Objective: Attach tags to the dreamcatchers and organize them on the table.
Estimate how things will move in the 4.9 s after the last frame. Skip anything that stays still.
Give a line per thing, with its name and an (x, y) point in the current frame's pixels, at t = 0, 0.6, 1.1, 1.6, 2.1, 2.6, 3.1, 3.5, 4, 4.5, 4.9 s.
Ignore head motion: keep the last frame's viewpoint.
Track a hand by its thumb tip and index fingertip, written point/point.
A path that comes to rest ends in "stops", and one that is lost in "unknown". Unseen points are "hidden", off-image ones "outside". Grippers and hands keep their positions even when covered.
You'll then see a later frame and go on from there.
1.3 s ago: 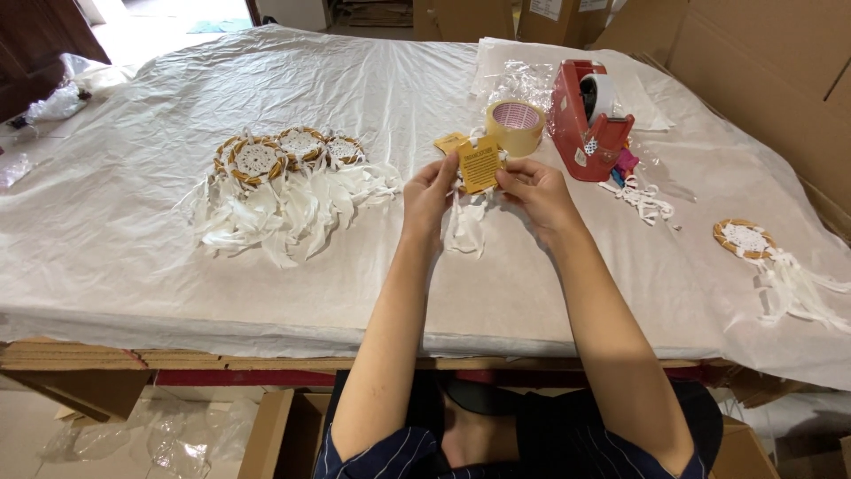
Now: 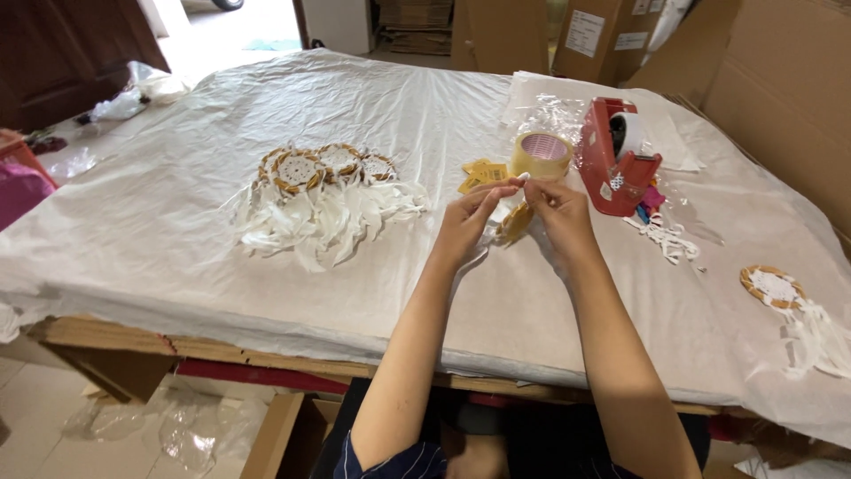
white feathered dreamcatcher: (497, 232) (508, 246) (512, 249) (511, 249) (516, 253) (522, 241) (527, 243) (526, 241) (523, 243) stops
left hand: (503, 189)/(519, 186) (516, 201)/(512, 192) (520, 215)/(515, 205) (520, 207)/(516, 204) (526, 217)/(520, 209) (531, 220)/(527, 187) (532, 207)/(530, 196) (531, 204)/(527, 199) (527, 199)/(524, 197) (521, 190)/(516, 188) (530, 200)/(521, 181)
right hand: (512, 182)/(510, 180) (510, 192)/(510, 180) (514, 191)/(517, 187) (534, 184)/(519, 197) (514, 199)/(528, 196) (527, 184)/(535, 187) (526, 191)/(540, 190) (532, 189)/(534, 192) (528, 198)/(534, 190) (527, 190)/(535, 184) (532, 184)/(532, 181)

